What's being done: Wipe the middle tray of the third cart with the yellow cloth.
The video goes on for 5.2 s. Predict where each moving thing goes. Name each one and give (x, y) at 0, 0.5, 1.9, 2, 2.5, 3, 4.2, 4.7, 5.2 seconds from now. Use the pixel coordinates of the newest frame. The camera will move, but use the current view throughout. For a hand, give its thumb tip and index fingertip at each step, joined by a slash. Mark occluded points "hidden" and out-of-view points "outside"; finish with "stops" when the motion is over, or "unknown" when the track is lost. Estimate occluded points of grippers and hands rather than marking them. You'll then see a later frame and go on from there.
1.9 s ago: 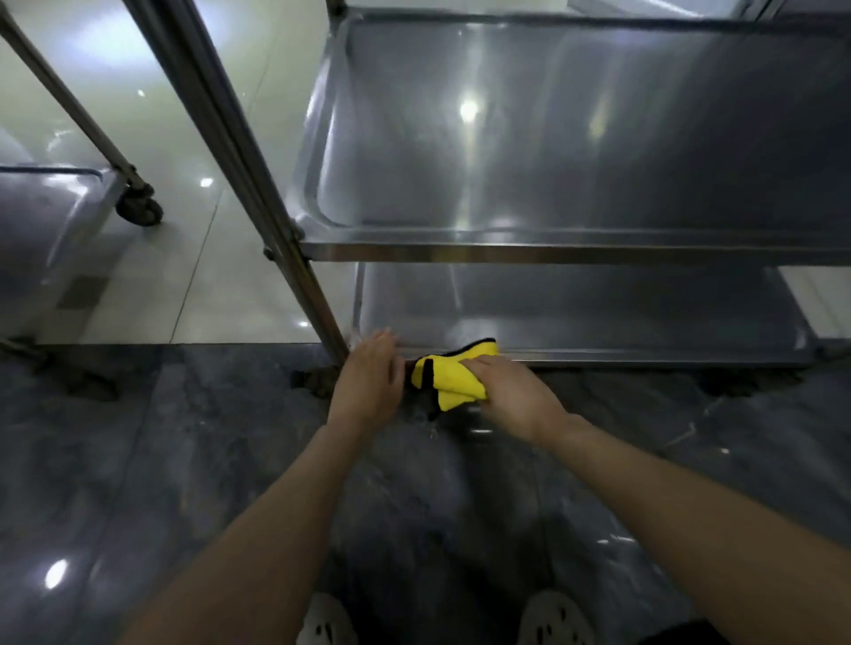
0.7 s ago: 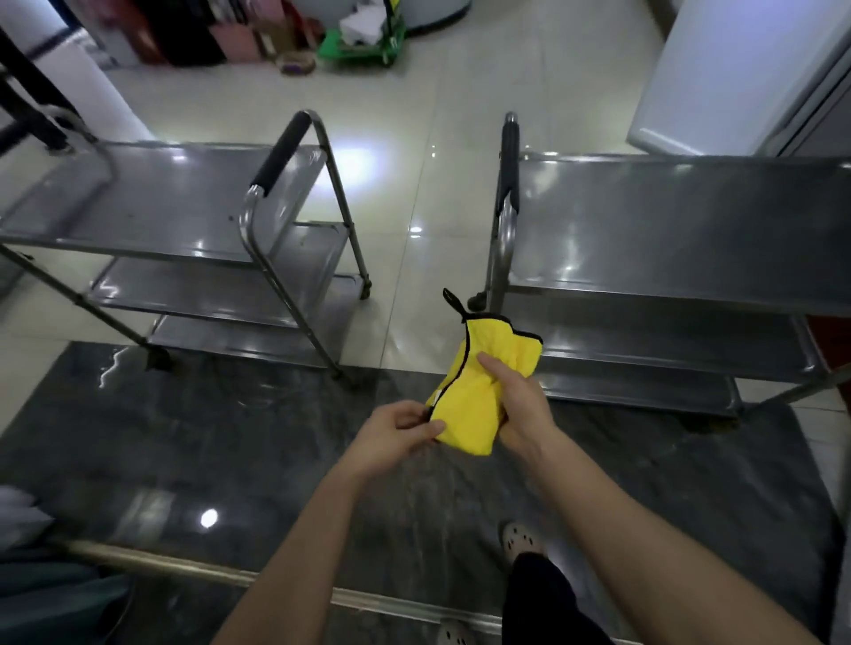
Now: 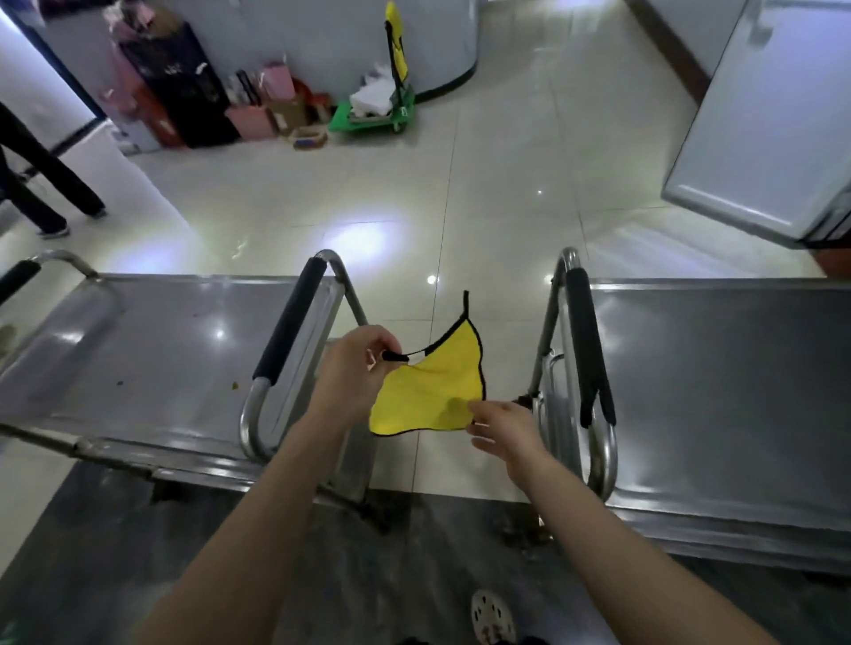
yellow cloth with black trim: (433, 387) (417, 281) (667, 129) (680, 140) (781, 184) (828, 239) (751, 388) (761, 409) (756, 424)
left hand: (396, 365)/(398, 358) (409, 252)/(412, 244) (670, 108)/(675, 101) (696, 115)/(700, 108) (808, 173)/(816, 167) outside (768, 374)/(781, 393) (797, 414)/(814, 426) (821, 401)/(845, 408)
right hand: (466, 402)/(473, 409) (449, 275)/(454, 240) (671, 145)/(675, 146) (685, 156)/(690, 158) (768, 211)/(770, 212) (792, 248)/(793, 250) (730, 387)/(715, 411) (752, 415)/(744, 430) (779, 414)/(786, 437)

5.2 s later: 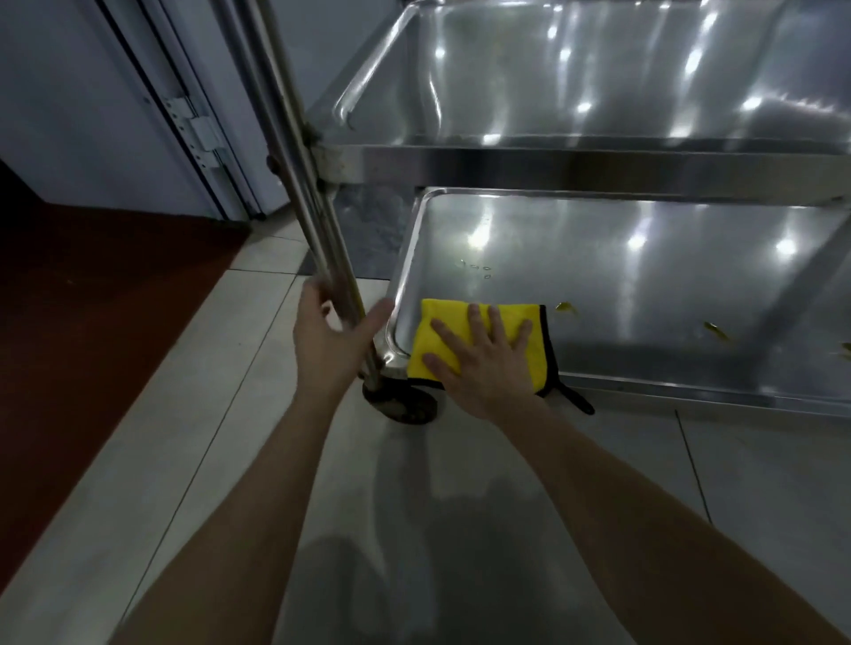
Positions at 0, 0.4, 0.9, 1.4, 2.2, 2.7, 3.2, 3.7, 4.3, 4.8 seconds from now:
yellow cloth with black trim: (481, 346) (473, 329) (452, 280) (464, 293) (483, 318) (520, 324) (605, 315) (568, 315) (625, 310) (635, 301)
left hand: (391, 303)/(355, 285) (368, 275)/(366, 294) (371, 275)/(366, 291) (369, 280)/(364, 296) (376, 264)/(355, 277) (443, 304)/(440, 300) (474, 308)/(454, 281) (469, 303)/(443, 279) (579, 320)/(541, 295) (574, 313)/(535, 277)
right hand: (429, 358)/(440, 321) (426, 333)/(435, 300) (407, 285)/(419, 260) (422, 294)/(431, 266) (457, 313)/(463, 292) (491, 331)/(483, 303) (566, 316)/(575, 283) (543, 328)/(528, 296) (592, 316)/(581, 284) (598, 306)/(586, 276)

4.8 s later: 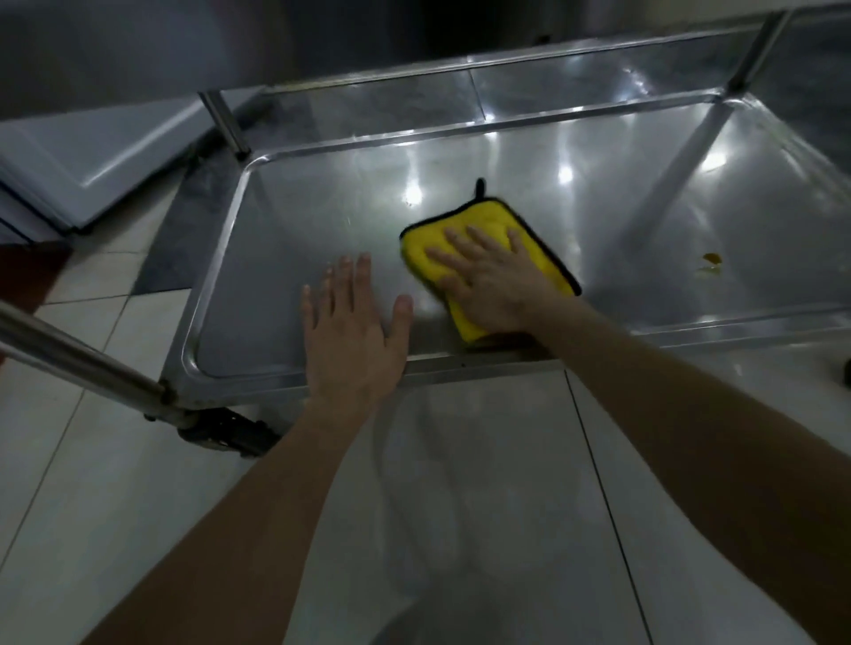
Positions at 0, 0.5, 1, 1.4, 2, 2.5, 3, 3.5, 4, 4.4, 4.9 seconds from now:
yellow cloth with black trim: (485, 266) (493, 295) (518, 292) (621, 268) (781, 263) (761, 238) (710, 198) (833, 269) (788, 266) (749, 194) (652, 279)
left hand: (401, 298)/(359, 259) (392, 295)/(352, 262) (393, 301)/(356, 265) (406, 298)/(364, 270) (568, 280)/(519, 249) (564, 281)/(519, 248) (555, 279)/(510, 248) (567, 282)/(519, 252) (568, 283)/(518, 253) (565, 282)/(516, 252) (555, 279)/(505, 248)
right hand: (442, 280)/(429, 245) (461, 318)/(436, 286) (491, 316)/(465, 285) (568, 267)/(573, 232) (724, 257)/(730, 224) (706, 231)/(713, 198) (666, 193)/(666, 165) (770, 270)/(782, 232) (722, 267)/(733, 228) (708, 200)/(711, 170) (622, 311)/(599, 271)

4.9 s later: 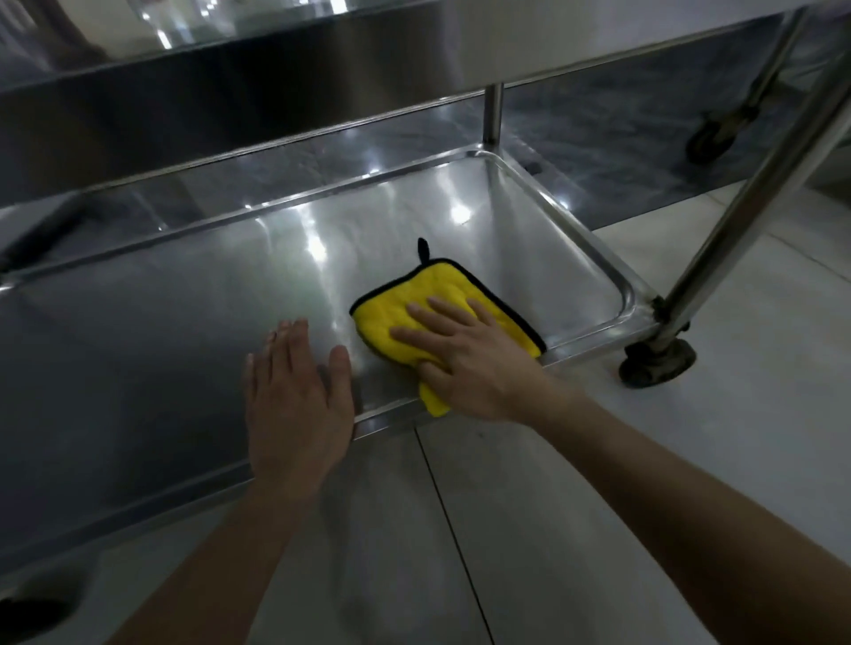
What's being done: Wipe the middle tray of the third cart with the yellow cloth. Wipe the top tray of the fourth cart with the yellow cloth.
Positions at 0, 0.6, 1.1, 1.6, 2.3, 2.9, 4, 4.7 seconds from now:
yellow cloth with black trim: (441, 326) (428, 291) (593, 290) (414, 357) (265, 419) outside hidden hidden
left hand: (335, 351)/(296, 324) (338, 349)/(301, 323) (342, 345)/(304, 325) (204, 385)/(191, 358) (144, 408)/(129, 391) outside unknown
right hand: (419, 364)/(395, 327) (393, 317)/(381, 284) (546, 311)/(551, 271) (372, 396)/(375, 343) (267, 497)/(224, 444) unknown

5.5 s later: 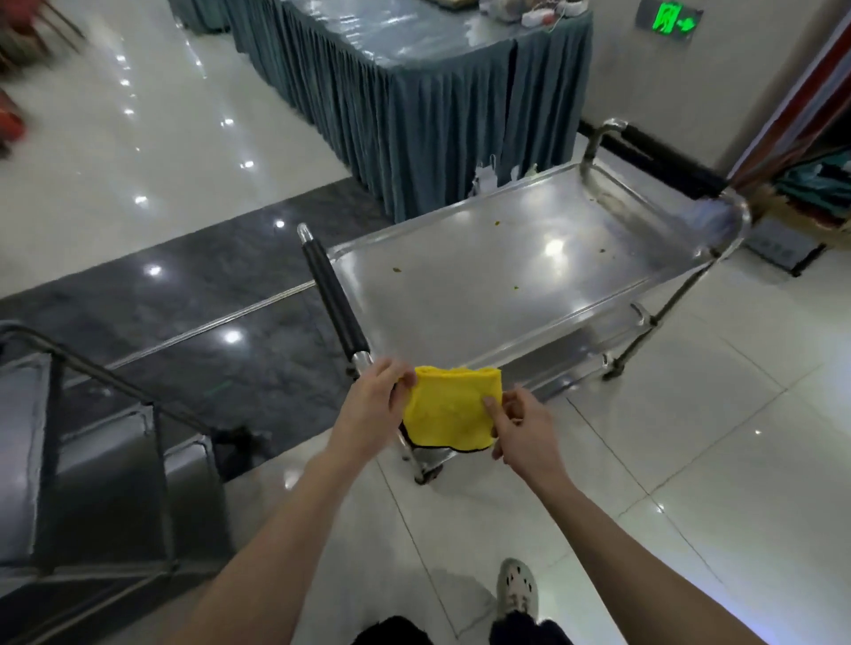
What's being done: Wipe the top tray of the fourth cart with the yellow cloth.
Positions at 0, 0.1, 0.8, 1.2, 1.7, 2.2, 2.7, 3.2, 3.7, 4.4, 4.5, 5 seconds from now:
yellow cloth with black trim: (452, 407) (457, 397) (432, 366) (401, 327) (406, 346) (436, 328) (386, 296) (369, 274) (441, 247) (377, 269) (413, 260) (448, 242)
left hand: (398, 384)/(409, 386) (402, 376)/(415, 379) (349, 295)/(328, 278) (343, 296)/(324, 272) (348, 293)/(322, 269) (348, 294)/(323, 265) (345, 293)/(322, 267) (348, 292)/(326, 265) (358, 268)/(329, 256) (336, 241)/(322, 221) (335, 247)/(323, 219) (382, 241)/(371, 228)
right hand: (488, 396)/(495, 410) (490, 383)/(500, 398) (409, 380)/(406, 348) (375, 334)/(375, 307) (380, 358)/(376, 328) (408, 337)/(409, 308) (360, 304)/(359, 281) (346, 284)/(343, 263) (419, 252)/(422, 232) (357, 285)/(346, 269) (397, 269)/(387, 254) (483, 265)/(482, 254)

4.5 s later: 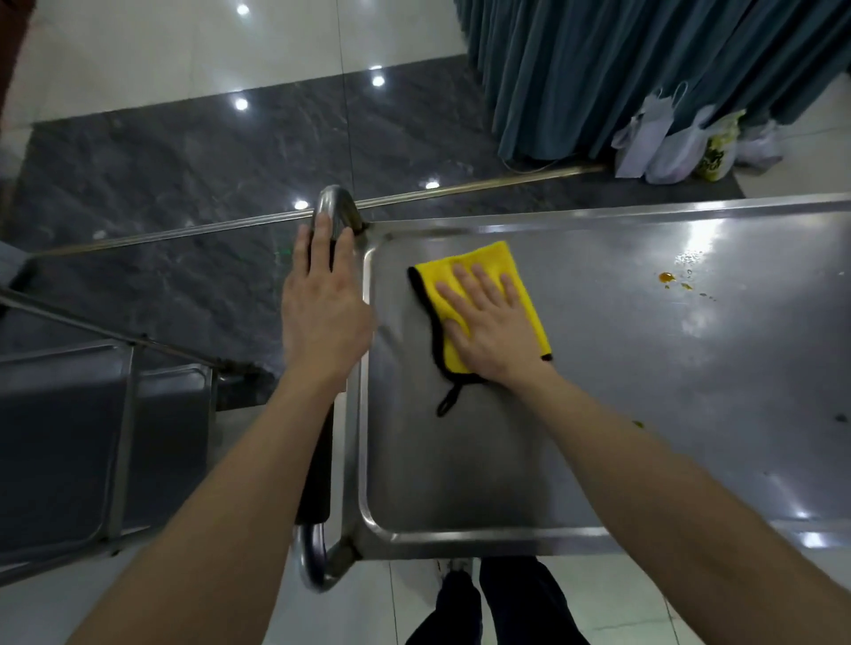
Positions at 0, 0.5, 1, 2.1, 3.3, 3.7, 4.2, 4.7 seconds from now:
yellow cloth with black trim: (480, 311) (549, 313) (535, 309) (603, 459) (675, 329) (650, 319) (675, 249) (764, 252)
left hand: (345, 288)/(341, 225) (431, 297)/(422, 260) (605, 311)/(559, 265) (654, 462)/(636, 409) (617, 363)/(594, 296) (591, 353)/(571, 248) (585, 353)/(558, 245) (625, 338)/(573, 241)
right hand: (449, 320)/(444, 283) (594, 383)/(601, 354) (700, 468)/(725, 413) (729, 459)/(761, 404) (688, 370)/(692, 331) (612, 321)/(616, 273) (632, 244)/(647, 205) (728, 245)/(741, 206)

